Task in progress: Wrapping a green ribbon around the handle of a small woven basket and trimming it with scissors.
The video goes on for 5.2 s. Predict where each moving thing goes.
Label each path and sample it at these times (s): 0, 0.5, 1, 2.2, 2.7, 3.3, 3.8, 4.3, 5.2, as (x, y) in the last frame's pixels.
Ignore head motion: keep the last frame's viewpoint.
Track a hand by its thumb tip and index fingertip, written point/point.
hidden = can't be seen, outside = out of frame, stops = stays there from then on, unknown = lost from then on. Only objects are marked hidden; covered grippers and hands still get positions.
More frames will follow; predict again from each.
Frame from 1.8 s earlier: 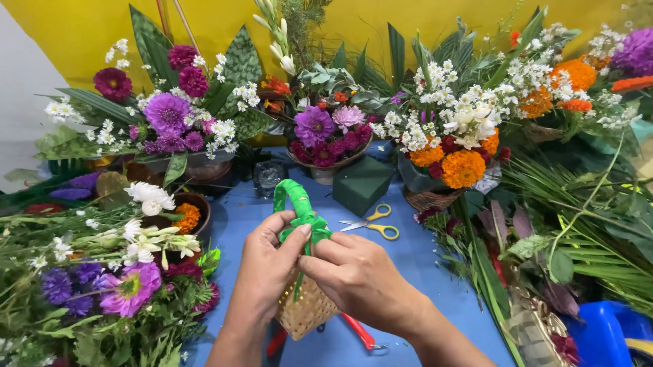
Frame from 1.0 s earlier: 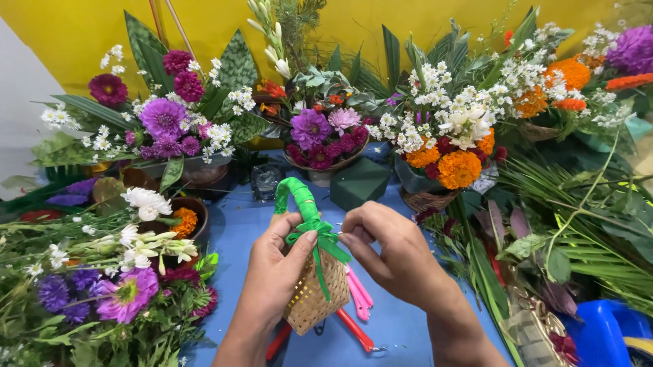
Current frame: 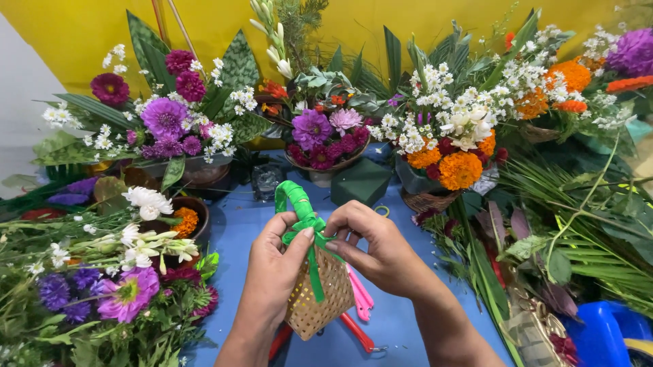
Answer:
small woven basket with green ribbon handle: (317, 285) (321, 284) (316, 274) (313, 280) (336, 273) (340, 282) (332, 282) (333, 280) (332, 286)
left hand: (312, 229)/(312, 221) (313, 228)/(313, 217) (301, 222)/(296, 211) (304, 224)/(295, 213) (315, 228)/(311, 211) (337, 238)/(330, 221) (326, 231)/(320, 213) (317, 227)/(312, 213) (329, 237)/(328, 220)
right hand: (328, 242)/(327, 238) (345, 227)/(334, 223) (305, 253)/(325, 246) (311, 246)/(321, 252) (348, 212)/(342, 211) (340, 220)/(342, 225) (343, 210)/(334, 216) (331, 228)/(335, 222) (332, 222)/(333, 225)

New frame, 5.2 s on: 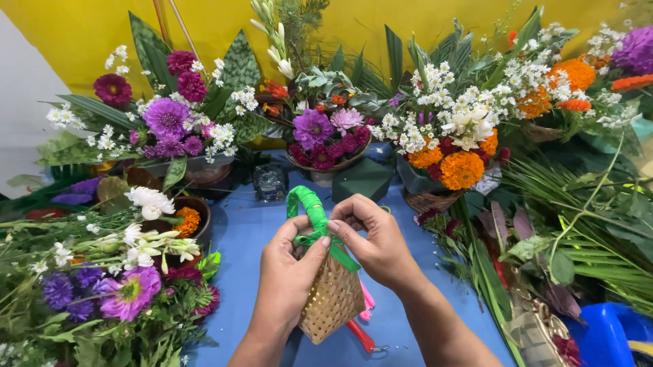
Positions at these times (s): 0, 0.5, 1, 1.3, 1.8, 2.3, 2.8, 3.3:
small woven basket with green ribbon handle: (331, 286) (322, 269) (305, 250) (276, 246) (251, 257) (238, 268) (217, 273) hidden
dark maroon flower sprig: (439, 225) (439, 225) (439, 225) (439, 225) (439, 225) (438, 225) (423, 238) (419, 250)
left hand: (328, 238)/(327, 221) (293, 219)/(286, 209) (262, 216)/(248, 205) (234, 217)/(218, 206) (187, 238)/(168, 208) (174, 250)/(148, 219) (132, 253)/(123, 225) unknown
right hand: (331, 222)/(332, 226) (335, 223)/(335, 222) (361, 212)/(359, 211) (471, 196)/(471, 197) (408, 236)/(407, 230) (438, 260)/(456, 243) (410, 279)/(431, 244) (451, 253)/(456, 240)

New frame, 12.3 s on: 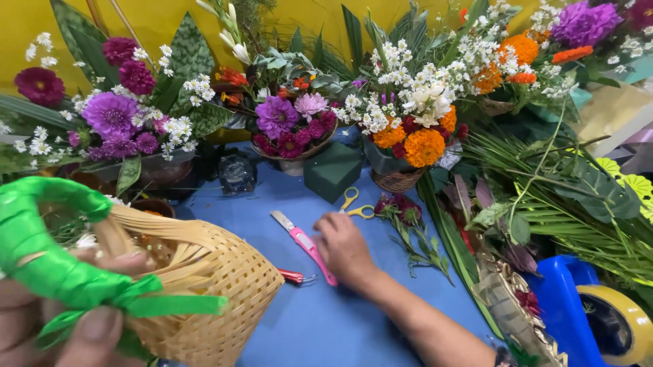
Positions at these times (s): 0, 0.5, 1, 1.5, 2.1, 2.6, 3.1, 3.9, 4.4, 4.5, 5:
small woven basket with green ribbon handle: hidden (249, 270) (286, 250) (236, 243) (241, 241) (242, 240) (248, 237) (230, 256) (242, 261) stops
red-handled pruning shears: (292, 276) (292, 276) (292, 276) (292, 276) (292, 276) (292, 276) (292, 276) (256, 279) (285, 282) stops
small yellow-handled scissors: (353, 206) (341, 216) (347, 225) stops
right hand: (317, 239)/(316, 231) (344, 238)/(347, 226) (340, 258)/(334, 247) (299, 296)/(298, 282) (300, 315)/(301, 286) (298, 319)/(301, 290) (303, 308)/(306, 281) (295, 285)/(292, 286) (295, 278)/(288, 266) (313, 252)/(312, 243) (328, 205)/(332, 180)

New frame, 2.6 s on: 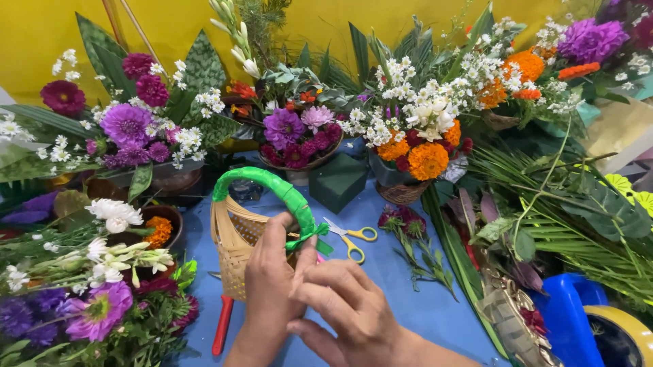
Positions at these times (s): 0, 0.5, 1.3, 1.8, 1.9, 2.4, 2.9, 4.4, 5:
small woven basket with green ribbon handle: (242, 246) (248, 243) (228, 260) (240, 265) (242, 267) (239, 268) (237, 267) (222, 263) (222, 267)
red-handled pruning shears: (227, 302) (227, 302) (256, 285) (284, 289) (284, 289) (284, 289) (284, 289) (208, 331) hidden
pink utility knife: (319, 259) (319, 259) (319, 259) (319, 259) (319, 259) (319, 259) (319, 259) (319, 259) (303, 253)
left hand: (312, 242)/(300, 222) (314, 244)/(303, 222) (196, 236)/(169, 218) (208, 231)/(190, 215) (207, 230)/(190, 212) (206, 231)/(188, 216) (203, 231)/(187, 214) (170, 238)/(148, 219) (175, 239)/(151, 219)
right hand: (291, 324)/(295, 296) (297, 313)/(301, 287) (295, 293)/(293, 293) (296, 285)/(290, 273) (314, 260)/(313, 251) (331, 214)/(334, 189) (316, 179)/(320, 178) (281, 297)/(266, 286) (293, 273)/(276, 265)

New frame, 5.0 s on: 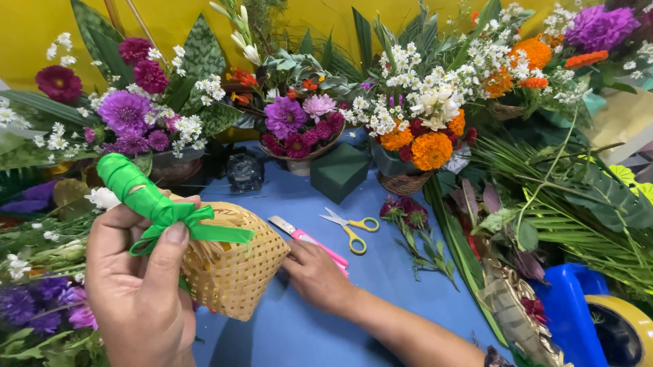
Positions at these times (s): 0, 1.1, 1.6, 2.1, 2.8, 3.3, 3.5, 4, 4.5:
small woven basket with green ribbon handle: (227, 257) (223, 258) (216, 259) (224, 260) (219, 261) (219, 260) (228, 260) (247, 261) (251, 261)
pink utility knife: (309, 243) (309, 246) (309, 246) (309, 246) (309, 246) (282, 226) (289, 227) (319, 251) (319, 251)
left hand: (179, 228)/(154, 208) (173, 229)/(149, 211) (164, 233)/(138, 210) (168, 235)/(143, 213) (168, 238)/(142, 215) (164, 236)/(136, 213) (177, 234)/(151, 210) (207, 228)/(189, 211) (214, 222)/(198, 205)
right hand: (296, 264)/(278, 256) (359, 202)/(361, 190) (478, 221)/(457, 216) (305, 207)/(297, 196) (301, 195)/(299, 192) (299, 249)/(291, 233) (294, 260)/(289, 236) (281, 260)/(268, 239) (368, 236)/(363, 226)

